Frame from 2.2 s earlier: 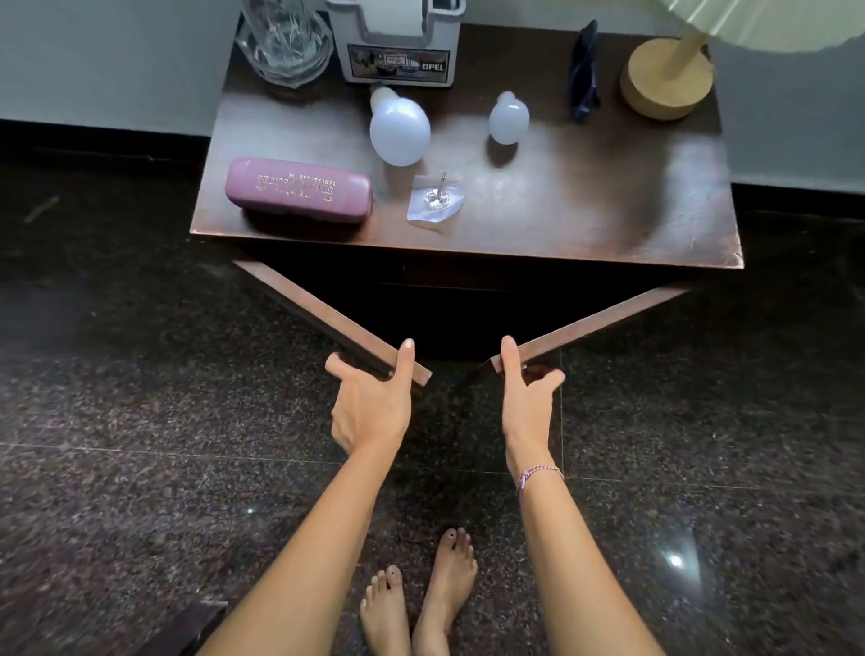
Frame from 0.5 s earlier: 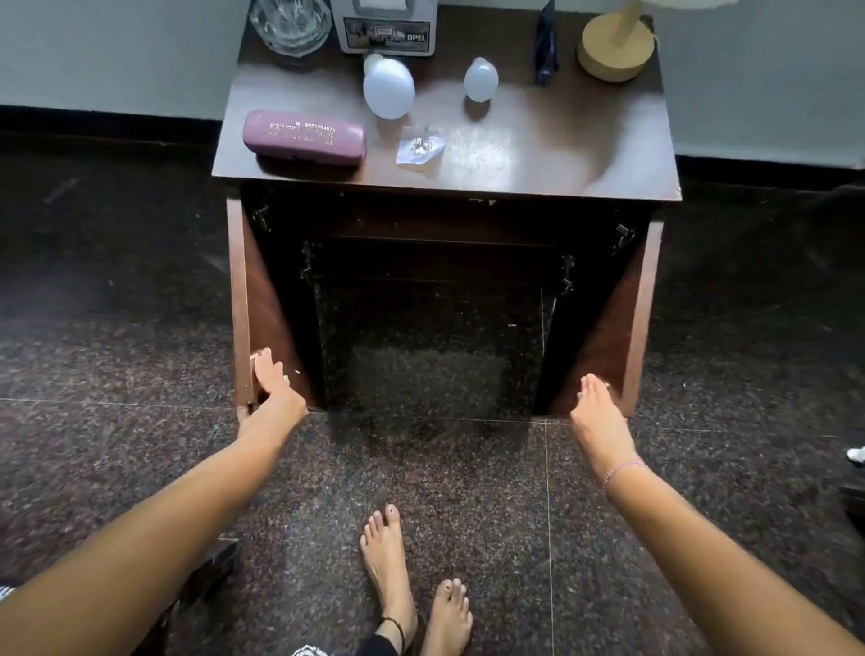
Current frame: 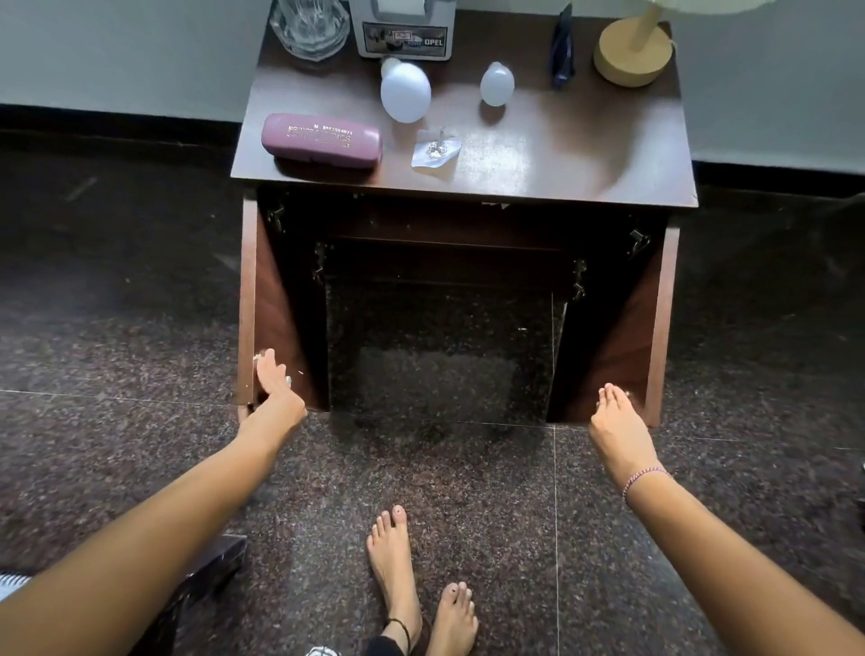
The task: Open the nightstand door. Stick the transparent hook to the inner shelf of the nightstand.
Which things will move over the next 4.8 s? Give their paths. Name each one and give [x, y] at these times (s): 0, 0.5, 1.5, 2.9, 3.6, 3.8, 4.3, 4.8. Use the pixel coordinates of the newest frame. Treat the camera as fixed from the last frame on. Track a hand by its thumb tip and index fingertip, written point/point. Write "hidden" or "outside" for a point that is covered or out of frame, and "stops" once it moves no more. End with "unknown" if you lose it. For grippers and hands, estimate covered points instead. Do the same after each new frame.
transparent adhesive hook: [435, 150] [435, 150] [431, 133] [456, 159] [449, 246] [444, 239] [448, 217] [448, 218]
right hand: [617, 420]/[600, 382] [544, 361]/[543, 367] [448, 130]/[467, 148] [476, 171]/[474, 175] [468, 244]/[469, 253] [463, 236]/[462, 245] [463, 218]/[469, 223] [462, 221]/[468, 227]

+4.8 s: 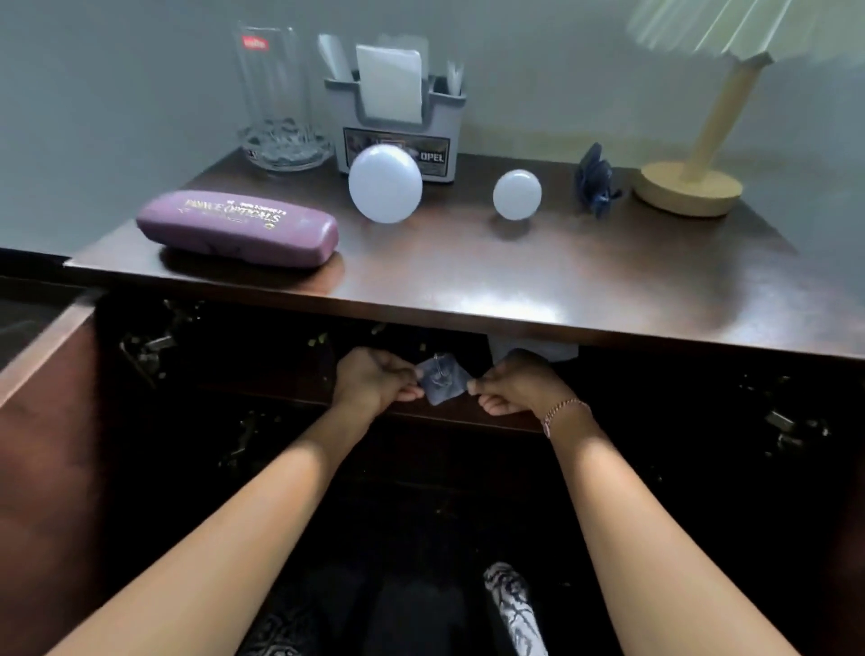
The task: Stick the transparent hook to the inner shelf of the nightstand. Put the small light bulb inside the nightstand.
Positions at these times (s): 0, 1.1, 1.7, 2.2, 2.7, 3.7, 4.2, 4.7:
small white light bulb: [516, 195] [516, 195] [516, 195] [516, 195] [516, 195] [505, 229] [410, 294] [383, 388]
left hand: [415, 376]/[414, 376] [419, 373]/[419, 377] [392, 384]/[407, 388] [508, 316]/[526, 342] [490, 184]/[506, 175] [489, 234]/[481, 208] [397, 303]/[392, 266] [373, 397]/[365, 370]
right hand: [463, 387]/[472, 396] [469, 388]/[478, 398] [507, 403]/[491, 399] [589, 286]/[569, 282] [563, 219]/[568, 193] [519, 250]/[529, 220] [427, 325]/[447, 269] [402, 419]/[405, 371]

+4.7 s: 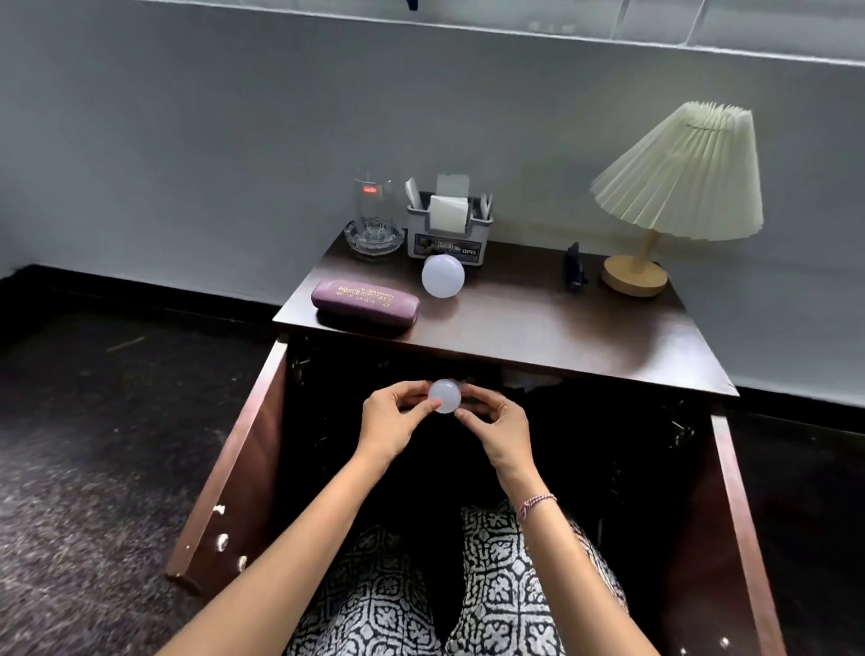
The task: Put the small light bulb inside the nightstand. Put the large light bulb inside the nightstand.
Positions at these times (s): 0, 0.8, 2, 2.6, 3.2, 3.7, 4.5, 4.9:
small white light bulb: [445, 396] [427, 381] stops
large white light bulb: [442, 276] [442, 276] [442, 276] [442, 276] [444, 276] [461, 282] [521, 320] [530, 352]
left hand: [439, 401]/[433, 386] [423, 391]/[415, 378] [416, 395]/[423, 383] [444, 306]/[456, 308] [425, 242]/[431, 251] [442, 256]/[447, 262] [509, 312]/[501, 301] [511, 353]/[511, 334]
right hand: [455, 414]/[458, 388] [432, 407]/[436, 382] [456, 408]/[455, 385] [492, 342]/[480, 327] [465, 290]/[473, 271] [475, 302]/[466, 279] [541, 336]/[547, 311] [550, 374]/[561, 346]

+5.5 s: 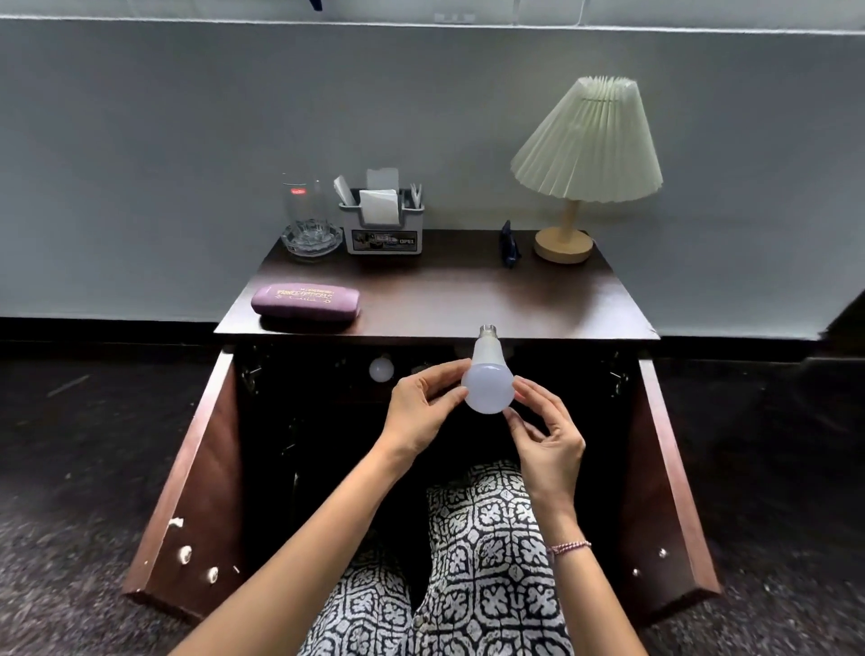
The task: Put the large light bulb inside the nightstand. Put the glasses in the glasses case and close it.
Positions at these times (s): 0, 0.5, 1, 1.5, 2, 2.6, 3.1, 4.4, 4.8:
large white light bulb: [488, 383] [485, 411] [474, 390] [472, 377] [483, 365] [478, 360] stops
purple glasses case: hidden hidden hidden hidden hidden hidden hidden [313, 300] [382, 289]
left hand: [464, 391]/[467, 364] [465, 415]/[467, 392] [462, 396]/[455, 379] [464, 386]/[458, 366] [465, 397]/[460, 377] [472, 384]/[471, 366] [449, 395]/[450, 379] [250, 282]/[255, 288] [326, 278]/[341, 292]
right hand: [503, 411]/[514, 382] [501, 435]/[511, 407] [491, 401]/[491, 380] [496, 391]/[490, 372] [504, 397]/[500, 378] [497, 389]/[495, 369] [487, 394]/[488, 374] [331, 326]/[349, 286] [392, 311]/[415, 274]

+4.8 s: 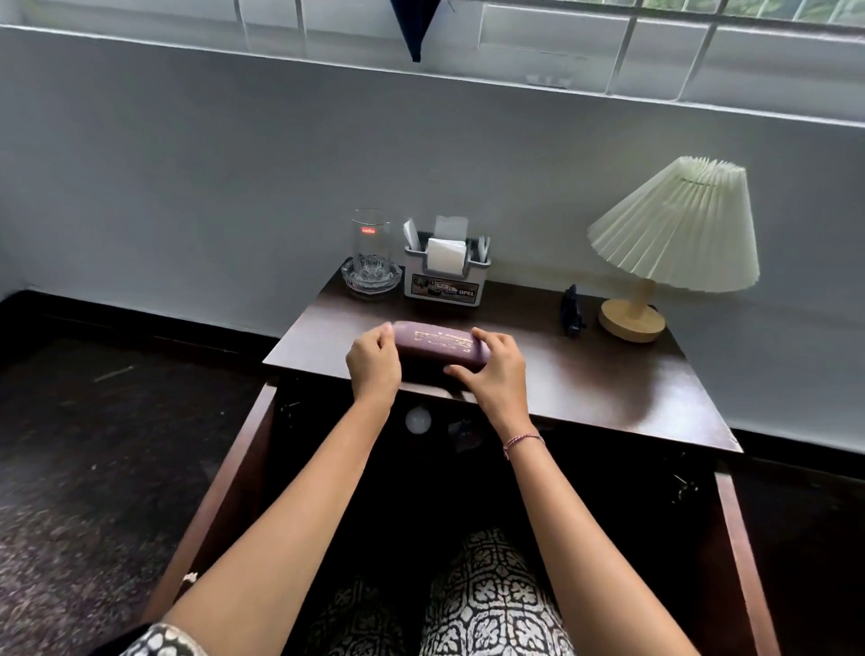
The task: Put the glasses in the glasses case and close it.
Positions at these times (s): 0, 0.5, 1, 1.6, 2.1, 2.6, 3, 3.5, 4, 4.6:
purple glasses case: [438, 344] [481, 343] [473, 348] [481, 348] [489, 338] [491, 338] [498, 342] [494, 334] stops
left hand: [384, 325]/[396, 341] [464, 349]/[447, 328] [467, 357]/[457, 336] [468, 360]/[457, 330] [453, 358]/[450, 327] [455, 350]/[451, 320] [456, 364]/[446, 328] [456, 368]/[453, 314] stops
right hand: [445, 369]/[474, 332] [491, 362]/[516, 337] [489, 359]/[507, 346] [495, 357]/[504, 339] [539, 340]/[531, 325] [538, 339]/[536, 327] [550, 321]/[541, 337] [576, 322]/[558, 331] [569, 321]/[585, 322] [576, 316]/[584, 323]

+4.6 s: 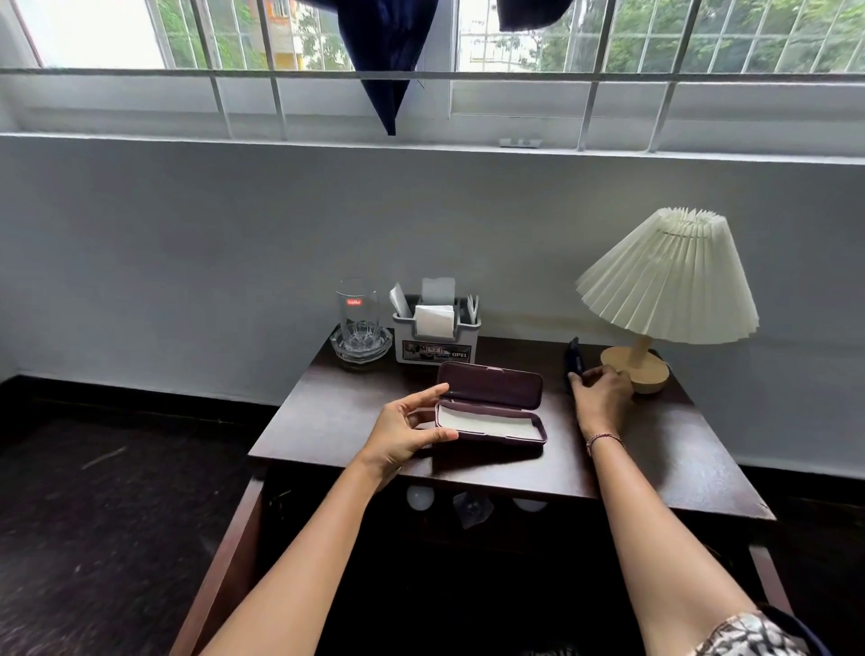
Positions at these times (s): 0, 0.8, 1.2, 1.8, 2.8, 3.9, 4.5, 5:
blue-framed glasses: [574, 360] [563, 388] [567, 393] [560, 396] [494, 409] [487, 419] [489, 412] hidden
left hand: [452, 443]/[446, 385] [453, 442]/[447, 388] [454, 441]/[449, 390] [454, 441]/[443, 374] [447, 442]/[440, 391] [451, 440]/[442, 386] [446, 427]/[442, 383] [448, 416]/[443, 393]
right hand: [574, 372]/[584, 378] [579, 400]/[582, 396] [590, 413]/[582, 405] [592, 417]/[593, 408] [540, 419]/[556, 422] [530, 427]/[530, 414] [528, 440]/[545, 373] [529, 427]/[538, 382]

